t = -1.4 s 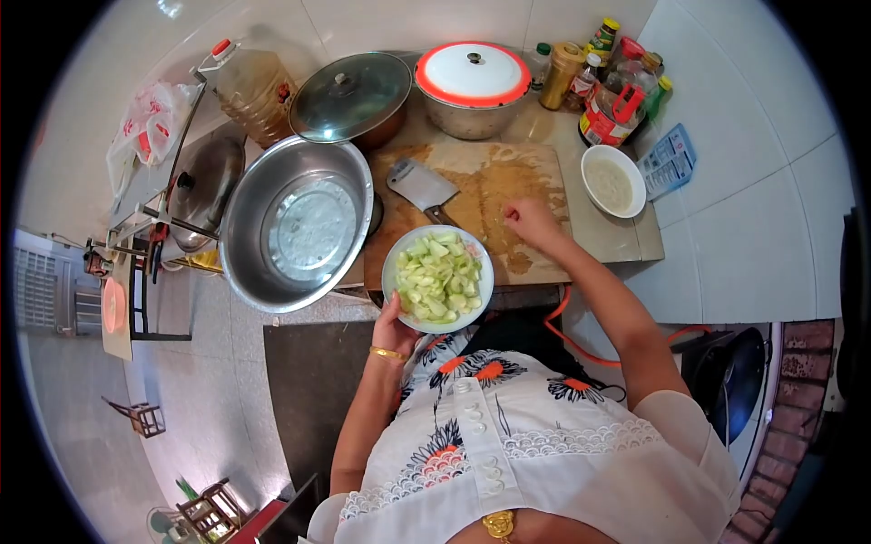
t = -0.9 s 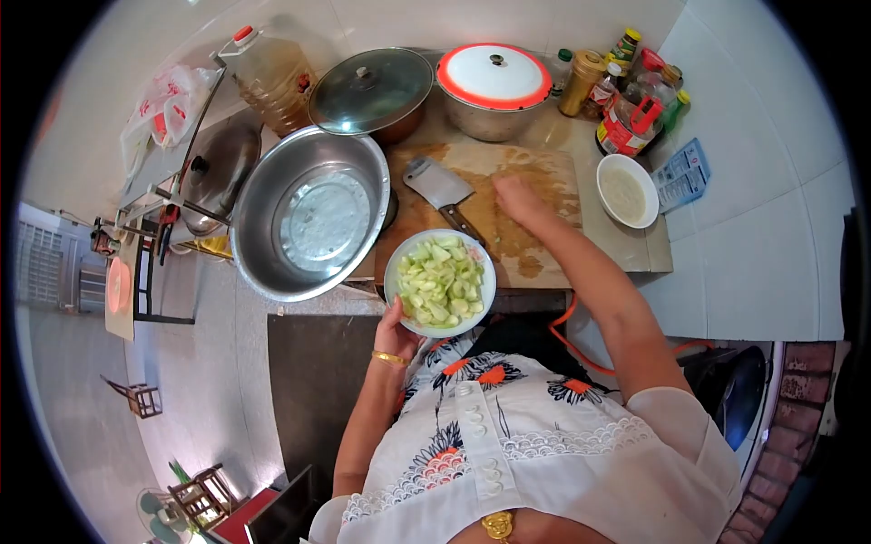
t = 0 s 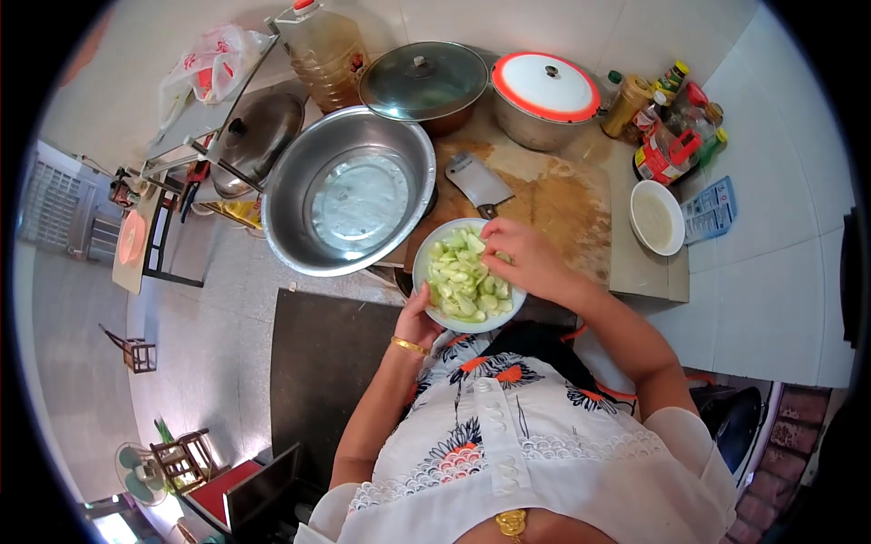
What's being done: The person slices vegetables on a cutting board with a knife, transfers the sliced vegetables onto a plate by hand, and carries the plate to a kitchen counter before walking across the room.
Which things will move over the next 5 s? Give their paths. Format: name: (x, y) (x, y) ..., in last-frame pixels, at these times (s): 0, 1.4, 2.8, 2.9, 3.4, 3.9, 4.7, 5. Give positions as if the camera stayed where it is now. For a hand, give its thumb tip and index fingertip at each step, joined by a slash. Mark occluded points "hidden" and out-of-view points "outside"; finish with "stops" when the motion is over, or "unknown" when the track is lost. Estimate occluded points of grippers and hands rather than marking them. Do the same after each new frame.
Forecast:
plate of sliced green vegetables: (470, 275) (608, 248) (617, 169) (620, 177) (550, 190) (155, 251) (153, 144) (122, 245)
white bowl of pale liquid: (656, 218) (670, 236) (678, 233) (678, 233) (678, 233) (678, 233) hidden hidden
left hand: (424, 283)/(437, 272) (558, 234)/(570, 245) (474, 295)/(485, 291) (453, 308)/(463, 303) (402, 341)/(410, 329) (291, 423)/(294, 412) (272, 448)/(273, 440) (240, 439)/(240, 429)
right hand: (490, 261)/(491, 253) (669, 266)/(661, 266) (628, 197)/(629, 185) (635, 205)/(633, 190) (609, 198)/(588, 180) (218, 212)/(215, 208) (175, 127)/(173, 125) (149, 211)/(150, 211)

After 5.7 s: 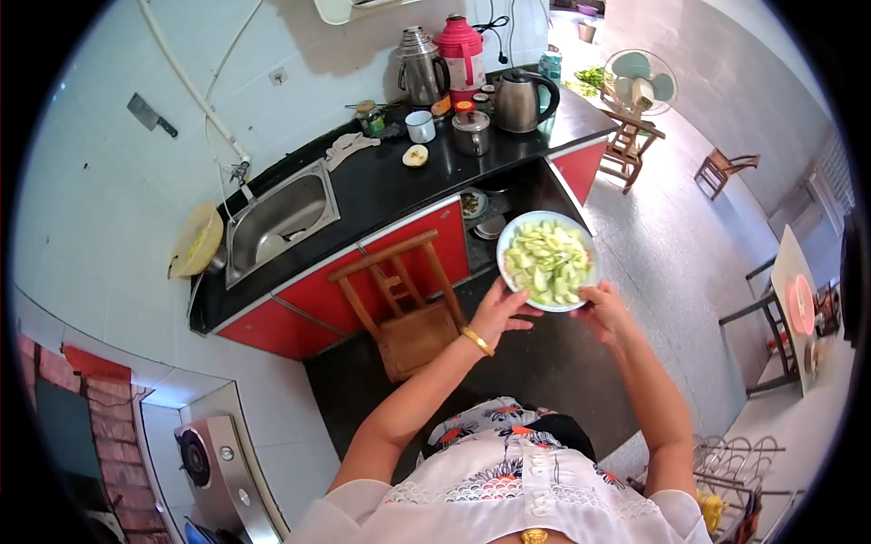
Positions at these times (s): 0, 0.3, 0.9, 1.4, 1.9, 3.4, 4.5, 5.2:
plate of sliced green vegetables: (547, 261) (519, 226) (378, 179) (376, 158) (383, 151) stops
halved pale fruit: (415, 156) (415, 156) (415, 156) (415, 156) (415, 154) (362, 95) stops
red cabinet door: (565, 199) (565, 199) (565, 199) (565, 199) (565, 199) (565, 199) (567, 245) (496, 238)
left hand: (530, 292)/(524, 276) (501, 259)/(494, 240) (384, 201)/(373, 194) (379, 173)/(373, 170) (415, 163)/(395, 157) (371, 103)/(347, 92) (367, 92)/(353, 85) (586, 208)/(588, 206)
right hand: (582, 288)/(575, 280) (557, 237)/(549, 238) (627, 289)/(626, 288) (623, 303)/(620, 300) (620, 298)/(618, 297) (634, 306)/(634, 306) (605, 263)/(606, 257) (629, 257)/(624, 252)

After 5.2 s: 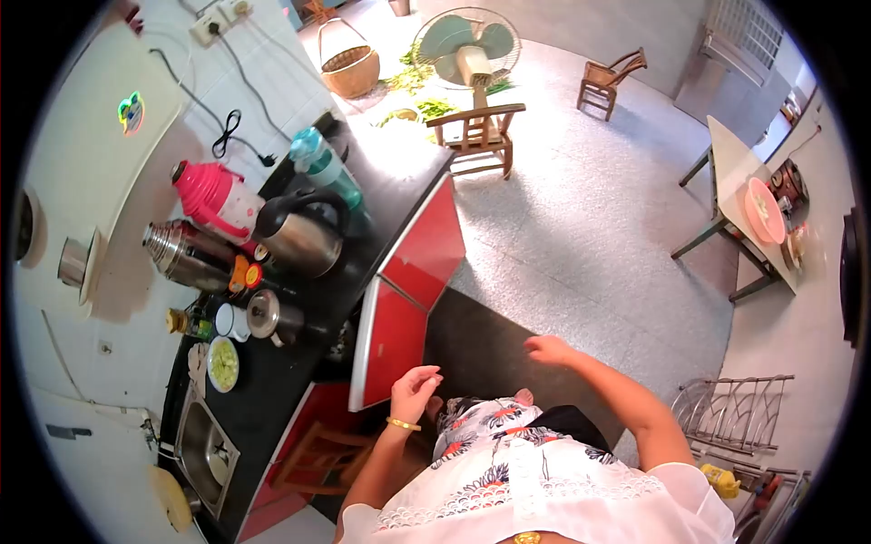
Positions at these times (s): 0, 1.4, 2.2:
left hand: (436, 381)/(438, 370) (553, 165)/(549, 168) (544, 122)/(540, 126)
right hand: (529, 358)/(522, 346) (675, 189)/(671, 190) (609, 88)/(607, 90)

